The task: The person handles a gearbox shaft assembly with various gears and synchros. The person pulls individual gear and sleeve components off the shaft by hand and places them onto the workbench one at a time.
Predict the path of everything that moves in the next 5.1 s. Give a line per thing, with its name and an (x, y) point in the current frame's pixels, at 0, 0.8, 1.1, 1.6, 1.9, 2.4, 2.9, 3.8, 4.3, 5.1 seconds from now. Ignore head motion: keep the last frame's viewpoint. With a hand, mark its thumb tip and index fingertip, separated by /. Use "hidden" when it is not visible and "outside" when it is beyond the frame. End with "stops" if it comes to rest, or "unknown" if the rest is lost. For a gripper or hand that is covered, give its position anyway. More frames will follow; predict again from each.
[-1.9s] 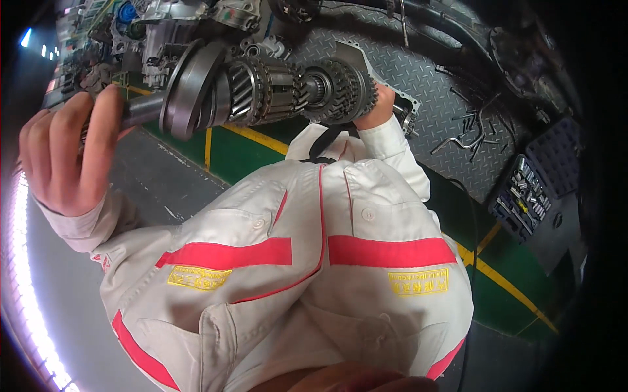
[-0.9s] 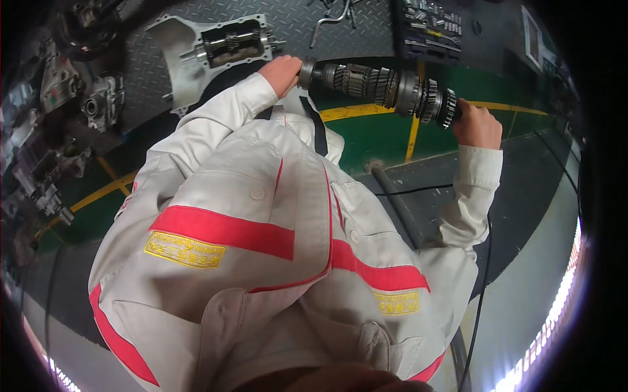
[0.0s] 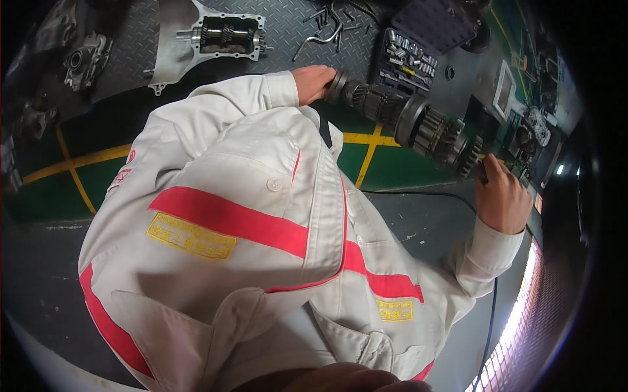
long splined main shaft with gears: (424, 127) (418, 73) (424, 91) (410, 189) (382, 204) (351, 205) (355, 189) (348, 107) (343, 76) (317, 57)
short input shaft with bearing: (342, 89) (333, 35) (356, 34) (365, 169) (337, 191) (306, 194) (319, 185) (305, 103) (302, 61) (291, 28)
toothed steel synchro hub: (376, 104) (359, 34) hidden hidden hidden hidden hidden hidden hidden hidden
left hand: (329, 90)/(331, 78) (325, 43)/(334, 30) (338, 37)/(347, 25) (349, 163)/(364, 162) (321, 188)/(331, 186) (290, 193)/(297, 189) (302, 184)/(307, 182) (288, 108)/(288, 103) (289, 63)/(287, 58) (275, 28)/(278, 23)
right hand: (484, 172)/(491, 166) (453, 130)/(457, 113) (442, 133)/(449, 123) (437, 213)/(442, 206) (412, 219)/(415, 217) (381, 215)/(383, 214) (382, 209)/(385, 203) (379, 122)/(381, 118) (370, 93)/(374, 88) (338, 81)/(340, 80)

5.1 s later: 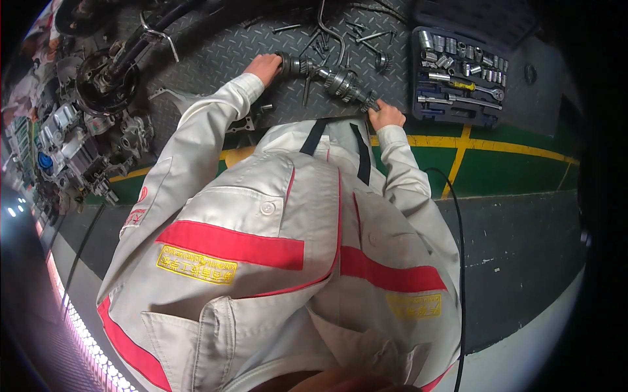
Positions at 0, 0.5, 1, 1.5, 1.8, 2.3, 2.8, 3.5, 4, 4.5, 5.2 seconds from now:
long splined main shaft with gears: (341, 83) (335, 96) (344, 94) (343, 89) (341, 85) stops
left hand: (278, 69)/(279, 62) (270, 68)/(279, 63) (271, 75)/(275, 65) (271, 132)/(276, 124) (268, 147)/(271, 140) (269, 143)/(270, 137) (272, 143)/(272, 137) (273, 141)/(274, 135) stops
right hand: (371, 109)/(377, 105) (367, 109)/(372, 101) (368, 100)/(374, 86) (368, 95)/(369, 80) (367, 91)/(367, 76) (366, 90)/(367, 76) (367, 91)/(369, 78) (369, 90)/(370, 78) (370, 91)/(371, 79) (371, 92)/(372, 79) (375, 92)/(377, 79)

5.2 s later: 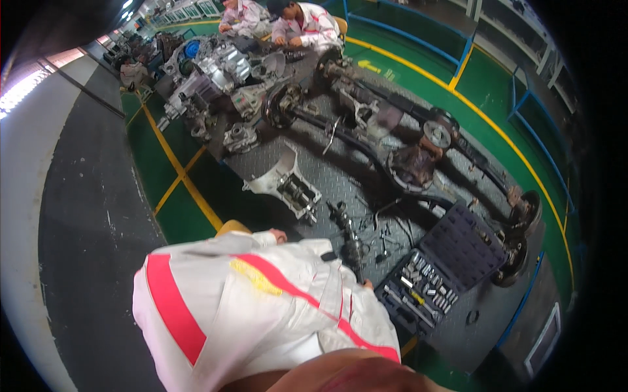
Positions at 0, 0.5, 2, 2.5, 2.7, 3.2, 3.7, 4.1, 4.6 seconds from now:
toothed steel synchro hub: hidden hidden hidden hidden hidden hidden (384, 344) (382, 354) (352, 315)
left hand: (284, 243)/(286, 242) (287, 244)/(290, 242) (292, 248)/(293, 250) (282, 258)/(284, 260) (298, 271)/(298, 272) (376, 339)/(383, 341) (386, 346)/(389, 342) (381, 349)/(385, 354) (346, 308)/(353, 313)

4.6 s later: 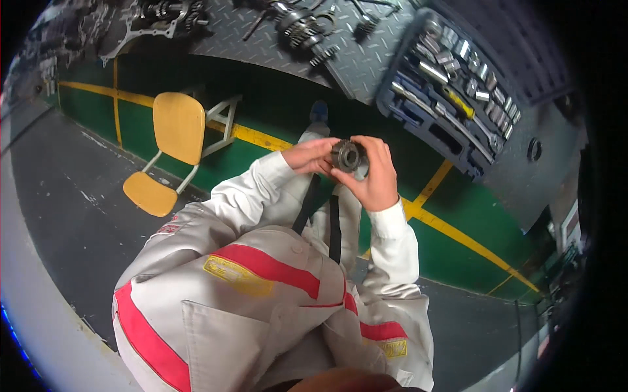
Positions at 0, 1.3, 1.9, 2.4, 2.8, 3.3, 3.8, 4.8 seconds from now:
long splined main shaft with gears: (299, 29) (302, 41) (298, 40) (286, 29) (275, 25) (280, 35) (263, 32) (327, 72)
toothed steel synchro hub: (346, 156) (315, 98) (311, 94) (296, 81) (293, 79) (289, 77) (285, 75) (339, 126)
left hand: (330, 143)/(349, 146) (275, 10)/(281, 19) (280, 16)/(283, 16) outside (243, 4)/outside (247, 19)/(235, 8) (198, 17)/(203, 8) (302, 59)/(316, 57)
right hand: (343, 173)/(359, 142) (308, 111)/(323, 85) (304, 105)/(323, 80) (287, 93)/(305, 61) (279, 77)/(290, 45) (290, 86)/(294, 53) (282, 85)/(289, 55) (340, 150)/(356, 100)

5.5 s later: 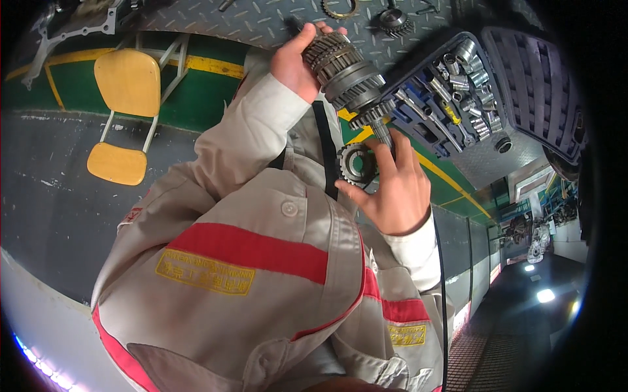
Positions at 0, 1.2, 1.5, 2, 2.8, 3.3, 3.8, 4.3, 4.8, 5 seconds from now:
long splined main shaft with gears: (349, 80) (335, 71) (342, 83) (343, 104) (329, 94) (314, 92) (307, 85) (321, 76) stops
toothed steel synchro hub: (357, 164) (352, 174) (358, 201) (434, 133) (400, 194) (388, 87) (363, 43) stops
left hand: (304, 25)/(322, 28) (288, 25)/(304, 24) (307, 34)/(324, 31) (320, 47)/(336, 50) (307, 49)/(321, 48) (293, 41)/(308, 42) (285, 40)/(299, 42) (310, 41)/(322, 39) stops
right hand: (354, 183)/(376, 143) (344, 201)/(375, 145) (326, 240)/(381, 160) (425, 145)/(443, 116) (384, 187)/(412, 158) (388, 92)/(395, 82) (370, 127)/(382, 105) (322, 180)/(341, 181) (355, 179)/(353, 186) (363, 179)/(355, 188)

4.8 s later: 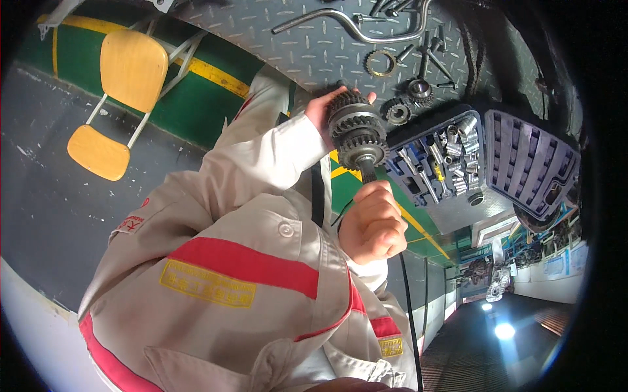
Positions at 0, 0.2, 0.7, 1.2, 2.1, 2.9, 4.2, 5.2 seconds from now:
long splined main shaft with gears: (357, 127) (357, 127) (356, 127) (355, 127) (355, 127) (361, 137) (330, 125) (328, 78)
left hand: (342, 87)/(351, 90) (342, 87)/(355, 89) (342, 85)/(359, 89) (343, 87)/(363, 91) (336, 81)/(364, 93) (350, 89)/(376, 104) (326, 65)/(354, 82) (331, 152)/(375, 59)
right hand: (384, 232)/(370, 233) (390, 232)/(371, 235) (384, 227)/(368, 232) (384, 229)/(364, 230) (386, 229)/(363, 230) (395, 229)/(387, 197) (341, 162)/(319, 171) (303, 62)/(319, 58)

